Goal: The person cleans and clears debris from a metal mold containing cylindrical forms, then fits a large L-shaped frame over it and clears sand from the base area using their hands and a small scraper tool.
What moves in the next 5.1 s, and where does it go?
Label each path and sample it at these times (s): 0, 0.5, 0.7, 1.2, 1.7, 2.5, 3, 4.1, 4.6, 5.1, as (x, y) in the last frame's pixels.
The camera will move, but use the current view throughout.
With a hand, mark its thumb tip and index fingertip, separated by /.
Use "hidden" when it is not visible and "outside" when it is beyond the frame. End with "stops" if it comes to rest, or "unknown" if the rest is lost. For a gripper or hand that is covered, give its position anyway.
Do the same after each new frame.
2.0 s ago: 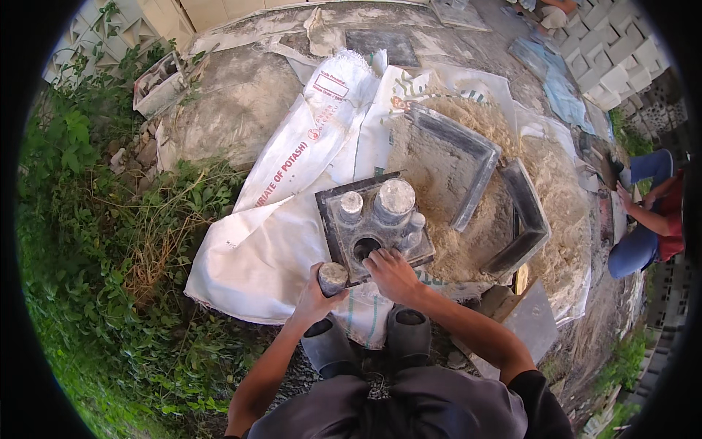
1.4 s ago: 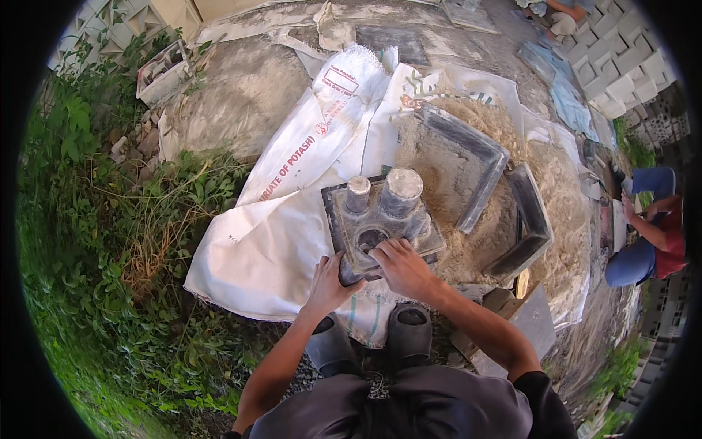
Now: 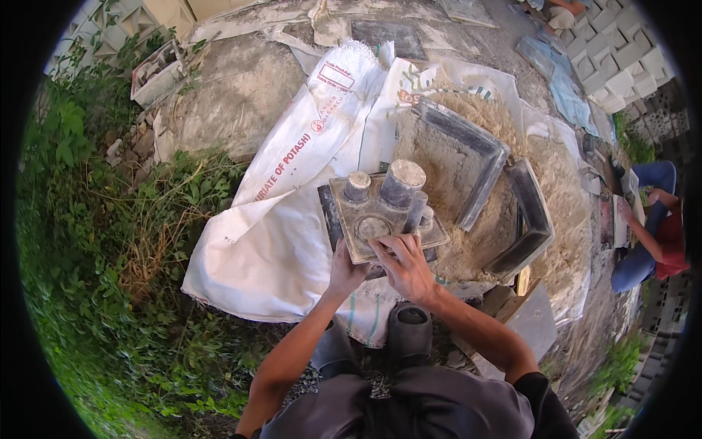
metal mold plate with cylindrical forms: (387, 217) (382, 228) (382, 228) (377, 227) (376, 223) (362, 248) (363, 248) (374, 223) stops
medium metal cylinder: (371, 232) (375, 254) (375, 254) (371, 255) (368, 251) (344, 281) (349, 280) (362, 249) (363, 252) (374, 249)
thin metal cylinder: (416, 211) (406, 255) (406, 255) (410, 256) (406, 244) (378, 278) (382, 275) (395, 257) (391, 252) (405, 244)
left hand: (371, 260)/(367, 240) (330, 262)/(323, 247) (377, 252)/(358, 227) (375, 269)/(369, 240) (377, 266)/(368, 235) (357, 294)/(344, 264) (363, 289)/(348, 262) (374, 260)/(366, 229) (374, 259)/(366, 233) (374, 260)/(372, 234)
right hand: (384, 264)/(373, 241) (399, 282)/(389, 271) (448, 235)/(447, 223) (421, 241)/(426, 229) (419, 229)/(421, 228) (399, 182)/(411, 160) (411, 228)/(412, 223) (409, 243)/(412, 221) (409, 255)/(418, 238) (394, 255)/(402, 242)

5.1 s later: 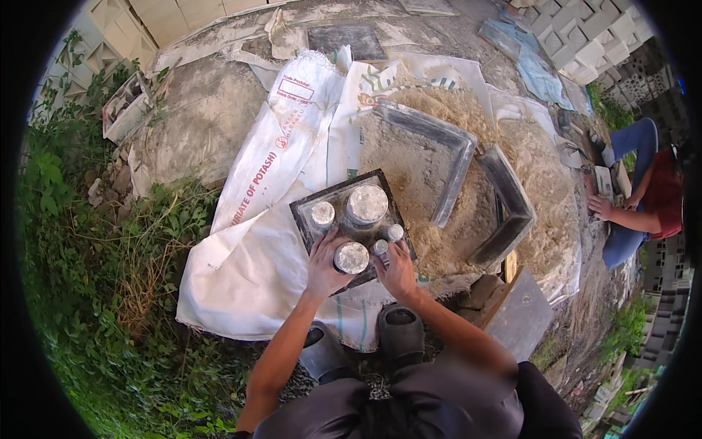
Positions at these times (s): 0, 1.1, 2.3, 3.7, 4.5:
thin metal cylinder: (381, 248) (372, 261) (379, 251) (379, 251) (385, 254)
left hand: (354, 267)/(347, 243) (354, 265)/(343, 238) (310, 227)/(296, 214) (370, 261)/(364, 244) (362, 268)/(356, 230)
right hand: (372, 260)/(379, 246) (373, 263)/(377, 247) (394, 209)/(397, 205) (381, 242)/(384, 224) (370, 258)/(376, 245)

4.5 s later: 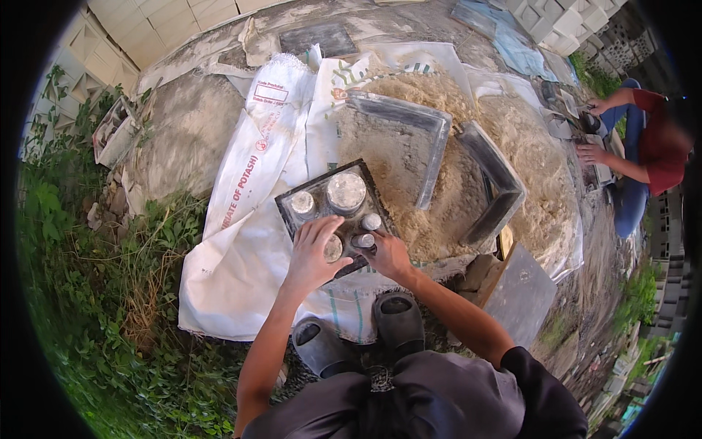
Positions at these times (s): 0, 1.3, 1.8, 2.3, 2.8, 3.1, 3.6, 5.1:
left hand: (350, 259)/(339, 221) (341, 258)/(327, 233) (341, 260)/(328, 233) (337, 261)/(323, 233) (337, 261)/(324, 234) (337, 262)/(323, 234) (336, 262)/(322, 234) (316, 217)/(300, 189)
right hand: (360, 249)/(365, 236) (354, 248)/(362, 234) (356, 247)/(363, 235) (358, 250)/(366, 239) (359, 250)/(365, 236) (358, 249)/(365, 239) (367, 255)/(368, 237) (340, 210)/(333, 176)

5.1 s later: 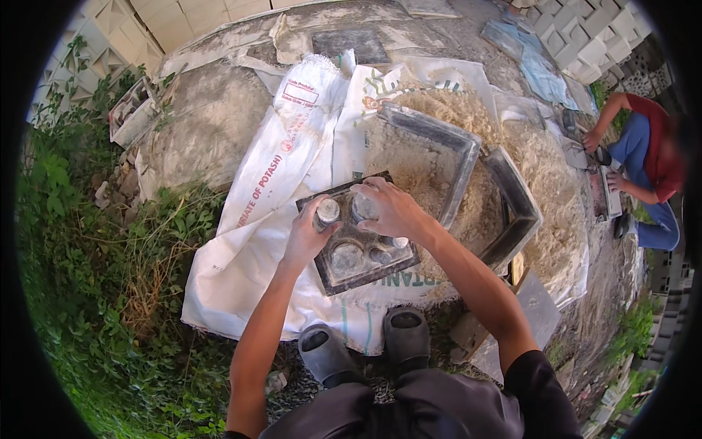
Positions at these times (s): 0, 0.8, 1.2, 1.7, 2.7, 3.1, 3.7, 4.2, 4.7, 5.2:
L-shaped metal mold frame: (469, 143) (469, 143) (469, 143) (469, 143) (469, 143) (471, 145) (395, 127) (359, 142) (395, 166) (395, 166)
left hand: (339, 224)/(326, 195) (340, 223)/(324, 196) (321, 241)/(315, 220) (385, 262)/(379, 247) (386, 265)/(375, 242) (376, 155)/(376, 136) (309, 176)/(302, 162) (293, 201)/(284, 188) (308, 195)/(306, 180) (306, 201)/(304, 185)
right hand: (364, 221)/(361, 186) (370, 211)/(368, 185) (408, 230)/(403, 219) (389, 247)/(391, 229) (423, 232)/(423, 216) (446, 188)/(464, 172) (419, 182)/(413, 157) (395, 189)/(382, 160) (411, 220)/(409, 192) (406, 223)/(409, 202)

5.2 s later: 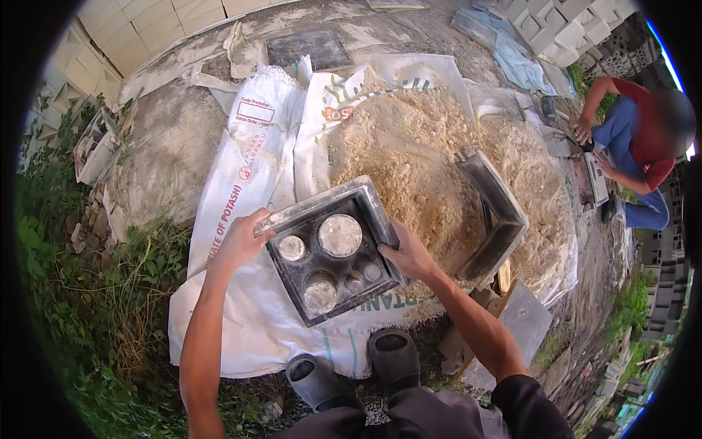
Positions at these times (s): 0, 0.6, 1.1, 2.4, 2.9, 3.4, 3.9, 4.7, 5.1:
L-shaped metal mold frame: (513, 223) (513, 223) (513, 223) (187, 101) (176, 310) (190, 298) (204, 296) (190, 300) (190, 300)
left hand: (273, 234)/(270, 216) (277, 249)/(267, 227) (257, 246)/(249, 230) (210, 132)/(198, 131) (192, 306)/(190, 300) (204, 297)/(201, 291) (213, 294)/(214, 297) (284, 196)/(293, 212) (366, 170)/(358, 190)
right hand: (382, 246)/(383, 223) (377, 243)/(379, 230) (438, 227)/(438, 214) (287, 193)/(300, 146) (239, 352)/(233, 319) (278, 338)/(282, 334) (308, 327)/(302, 327) (375, 311)/(366, 318) (372, 186)/(350, 205)

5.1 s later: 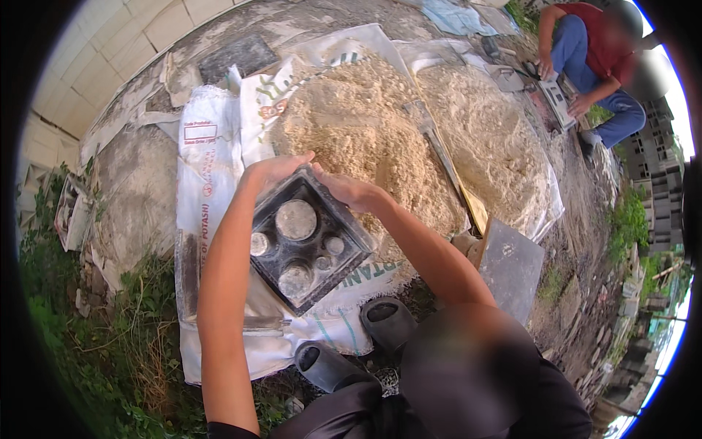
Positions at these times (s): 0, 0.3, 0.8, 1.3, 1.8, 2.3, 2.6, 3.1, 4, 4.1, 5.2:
L-shaped metal mold frame: (191, 319) (191, 319) (191, 319) (209, 311) (210, 322) (211, 335) (215, 332) (269, 336) (287, 319) (287, 320) (303, 335)
left hand: (312, 152)/(314, 172) (243, 193)/(242, 206) (232, 242)/(237, 234) (216, 273)/(209, 262) (204, 297)/(192, 288) (211, 310)/(195, 303) (197, 297)/(182, 294) (244, 296)/(228, 289) (260, 282)/(250, 274) (262, 280)/(252, 274) (259, 292)/(263, 292)
right hand: (321, 164)/(309, 188) (366, 215)/(349, 218) (350, 214)/(351, 212) (397, 221)/(399, 225) (414, 229)/(419, 218) (332, 287)/(336, 280) (308, 337)/(285, 324) (368, 317)/(350, 307) (386, 261)/(387, 234) (389, 260)/(392, 233) (389, 254)/(376, 234)

